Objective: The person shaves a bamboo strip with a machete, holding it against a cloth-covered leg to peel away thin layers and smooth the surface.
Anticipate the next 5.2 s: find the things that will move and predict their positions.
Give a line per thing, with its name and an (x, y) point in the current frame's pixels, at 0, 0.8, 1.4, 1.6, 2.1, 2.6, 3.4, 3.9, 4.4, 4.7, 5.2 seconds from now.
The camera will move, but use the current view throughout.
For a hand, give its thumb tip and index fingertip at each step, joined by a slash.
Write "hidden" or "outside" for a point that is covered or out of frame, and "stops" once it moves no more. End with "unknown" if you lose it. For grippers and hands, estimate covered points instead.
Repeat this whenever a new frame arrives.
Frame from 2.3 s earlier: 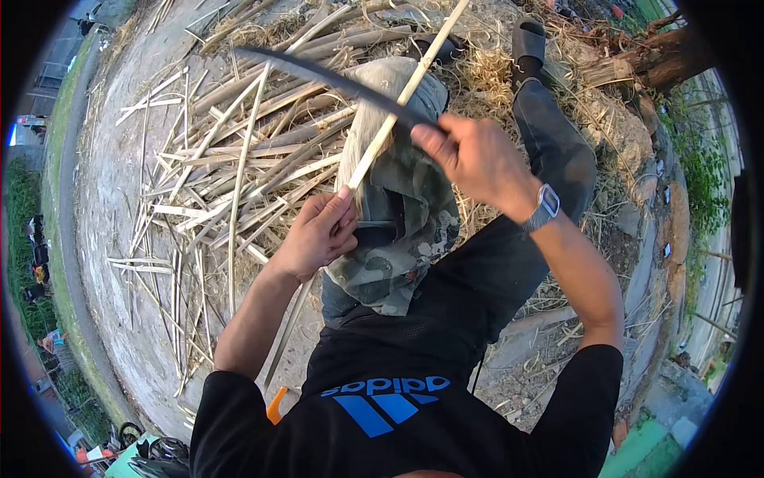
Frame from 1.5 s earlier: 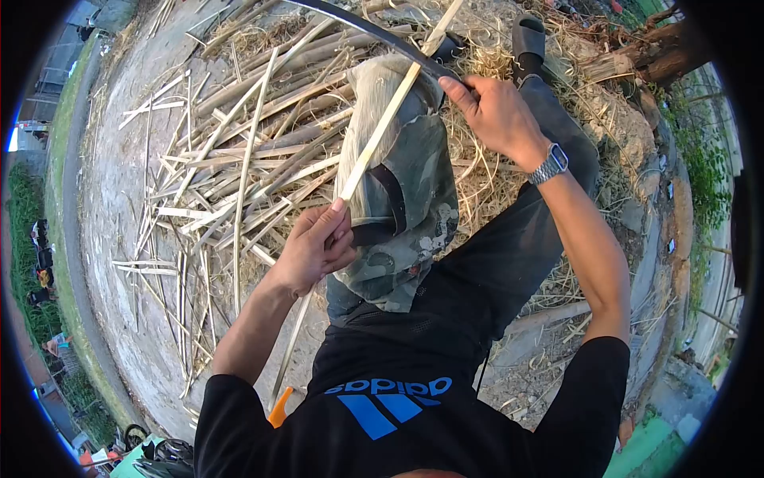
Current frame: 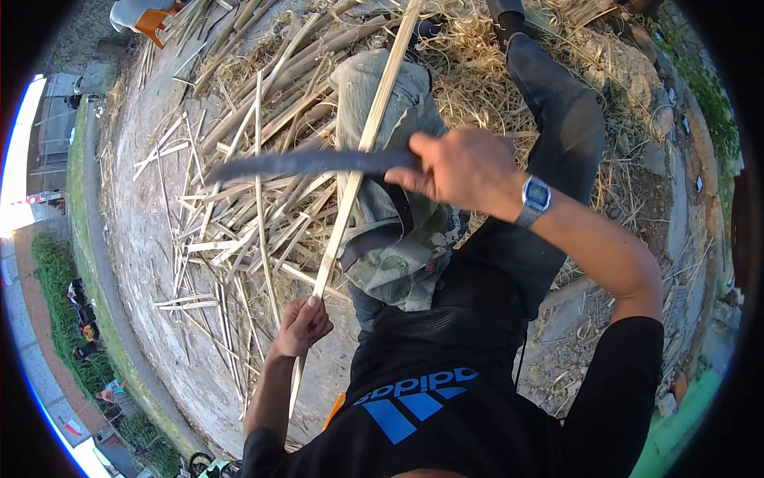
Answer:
machete with dark blade and wooden handle: (346, 161) (428, 5) outside outside outside (352, 50) outside (361, 59) (351, 73) (331, 123) (370, 36)
long pale bamboo strip: (346, 209) (336, 199) (307, 189) (308, 186) (289, 159) (328, 191) (336, 185) (332, 172) (334, 168) (338, 180) (357, 199)
left hand: (310, 291)/(313, 319) (285, 322)/(287, 347) (272, 337)/(272, 360) (272, 328)/(274, 351) (252, 280)/(257, 308) (272, 300)/(273, 328) (276, 319)/(278, 343) (276, 293)/(280, 297) (316, 238)/(312, 263) (319, 253)/(315, 276) (321, 271)/(320, 298)
right hand: (393, 176)/(438, 165) (453, 30)/(492, 51) outside/(544, 16) outside/(557, 6) outside/(475, 18) (417, 103)/(443, 113) outside/(551, 23) (426, 93)/(451, 107) (405, 105)/(443, 101) (386, 136)/(428, 128) (421, 65)/(459, 76)

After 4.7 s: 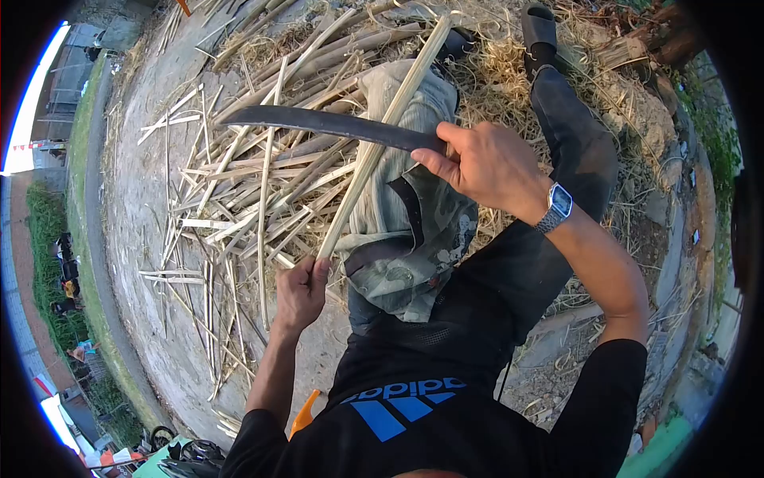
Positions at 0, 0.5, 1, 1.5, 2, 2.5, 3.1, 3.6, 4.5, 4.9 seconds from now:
machete with dark blade and wooden handle: (364, 129) (416, 48) (384, 85) (532, 14) (520, 32) (509, 38) (538, 54) (549, 48) (578, 119) (559, 58)
long pale bamboo strip: (356, 185) (371, 207) (363, 195) (349, 203) (341, 205) (331, 231) (333, 232) (71, 283) (433, 172) (371, 156)
left hand: (326, 255)/(317, 277) (325, 273)/(319, 299) (319, 264)/(316, 291) (301, 286)/(298, 310) (283, 261)/(274, 283) (286, 280)/(278, 300) (282, 279)/(274, 294) (63, 323)/(70, 291) (357, 235)/(329, 204) (331, 225)/(335, 219)
right hand: (418, 153)/(457, 152) (462, 89)/(493, 105) (459, 133)/(475, 147) (527, 16)/(537, 59) (476, 80)/(503, 83) (467, 90)/(489, 91) (495, 104)/(516, 108) (507, 120)/(522, 126) (547, 106)/(538, 106) (517, 103)/(516, 115)

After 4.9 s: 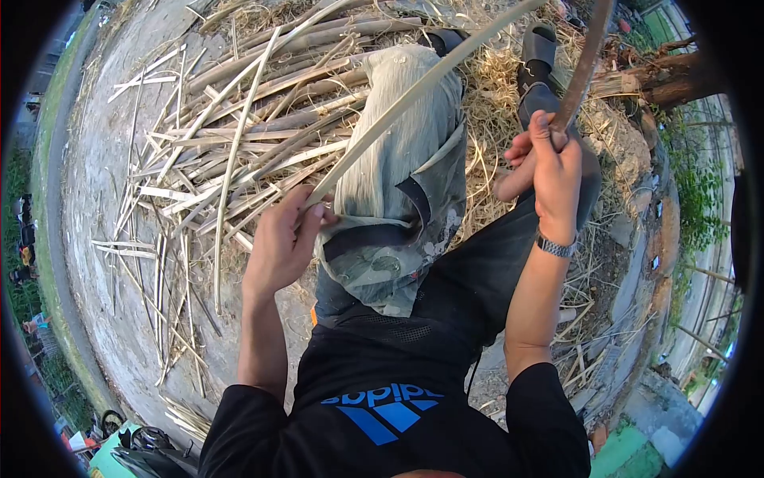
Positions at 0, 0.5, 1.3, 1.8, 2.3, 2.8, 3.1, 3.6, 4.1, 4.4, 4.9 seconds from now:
machete with dark blade and wooden handle: (581, 78) (326, 156) (469, 49) (586, 48) (545, 65) (510, 64) (555, 69) (559, 63) (511, 52) (373, 93) (335, 123)
long pale bamboo strip: (372, 134) (374, 143) (369, 168) (392, 145) (400, 164) (394, 164) (391, 167) (398, 158) (401, 154) (397, 151) (397, 128)
left hand: (318, 202)/(321, 195) (351, 182)/(357, 176) (312, 244)/(312, 240) (268, 250)/(270, 263) (285, 229)/(280, 258) (306, 225)/(301, 256) (304, 225)/(299, 256) (317, 207)/(311, 240) (348, 185)/(340, 226) (346, 173)/(349, 211) (364, 155)/(373, 190)
right hand: (535, 109)/(526, 120) (388, 209)/(425, 201) (492, 93)/(513, 125) (576, 76)/(564, 104) (552, 92)/(540, 125) (515, 88)/(518, 123) (553, 78)/(548, 110) (557, 72)/(546, 104) (513, 74)/(510, 115) (428, 147)/(435, 173) (404, 170)/(421, 181)

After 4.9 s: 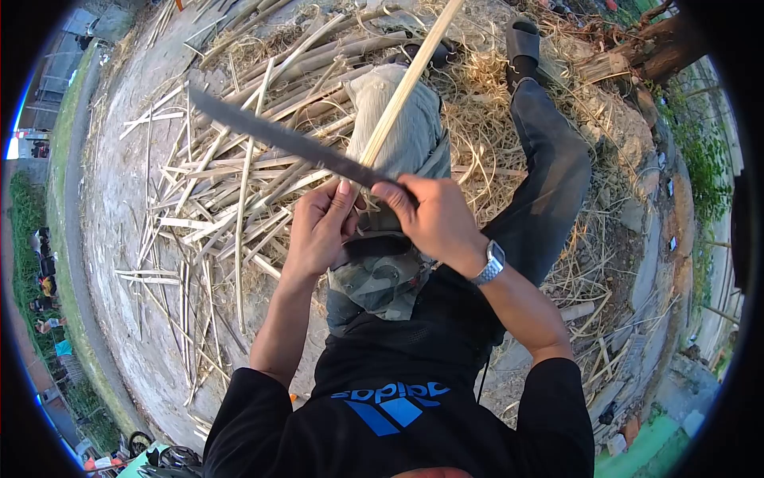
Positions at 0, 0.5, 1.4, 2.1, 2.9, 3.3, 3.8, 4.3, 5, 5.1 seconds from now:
machete with dark blade and wooden handle: (316, 153) (438, 60) (438, 98) (527, 92) (415, 116) (439, 114) (481, 105) (410, 116) (507, 86) (483, 87)
long pale bamboo strip: (372, 149) (390, 154) (317, 165) (347, 187) (359, 186) (369, 180) (384, 171) stops
left hand: (346, 177)/(359, 207) (329, 205)/(331, 215) (245, 172)/(204, 144) (249, 233)/(239, 231) (270, 228)/(259, 235) (287, 214)/(279, 220) (327, 202)/(311, 209) (269, 250)/(264, 246) (288, 233)/(279, 235) (290, 232)/(280, 232)
right hand: (379, 187)/(401, 194) (459, 88)/(475, 121) (491, 190)/(499, 173) (538, 132)/(535, 148) (443, 165)/(455, 185) (459, 159)/(469, 181) (478, 142)/(477, 166) (441, 166)/(453, 186) (511, 114)/(515, 141) (492, 124)/(498, 149)

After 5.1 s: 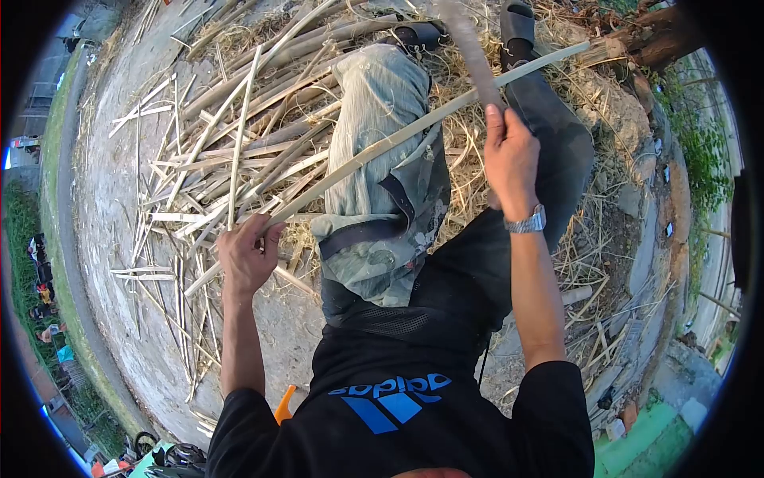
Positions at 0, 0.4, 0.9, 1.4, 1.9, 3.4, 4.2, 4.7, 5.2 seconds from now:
machete with dark blade and wooden handle: (477, 66) (445, 67) (399, 82) (384, 79) (391, 82) (521, 69) (354, 132) (368, 83) (345, 116)
long pale bamboo strip: (376, 149) (383, 145) (394, 143) (405, 125) (397, 130) (290, 95) (369, 144) (358, 156) (360, 171)
left hand: (279, 220)/(269, 221) (289, 218)/(280, 216) (326, 189)/(309, 189) (338, 176)/(324, 171) (297, 195)/(284, 204) (302, 214)/(307, 196) (350, 176)/(346, 187) (352, 185)/(345, 198) (349, 207)/(345, 228)
right hand: (488, 103)/(494, 130) (461, 112)/(470, 138) (431, 128)/(444, 152) (428, 131)/(442, 153) (429, 139)/(438, 160) (493, 151)/(502, 147) (413, 167)/(433, 160) (417, 127)/(448, 128) (400, 143)/(435, 149)

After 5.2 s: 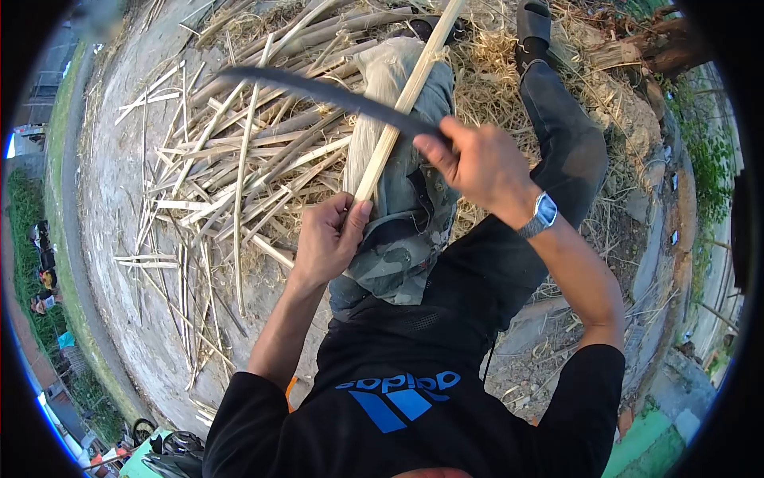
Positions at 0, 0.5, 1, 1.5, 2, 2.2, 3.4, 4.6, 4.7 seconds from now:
machete with dark blade and wooden handle: (364, 108) (393, 82) (531, 45) (501, 68) (492, 64) (519, 56) (447, 68) (422, 63) (478, 56)
long pale bamboo strip: (376, 165) (360, 186) (363, 173) (340, 180) (355, 161) (355, 162) (401, 127) (408, 132) (401, 130)
left hand: (365, 201)/(359, 223) (326, 245)/(324, 263) (318, 222)/(310, 227) (234, 257)/(227, 257) (241, 221)/(237, 228) (252, 215)/(246, 223) (358, 148)/(337, 163) (277, 179)/(286, 166) (281, 186)/(289, 174)
right hand: (421, 139)/(455, 146) (444, 124)/(476, 133) (544, 72)/(515, 92) (522, 97)/(510, 111) (508, 94)/(512, 124) (524, 84)/(515, 116) (465, 118)/(467, 143) (460, 121)/(461, 137) (495, 108)/(489, 130)

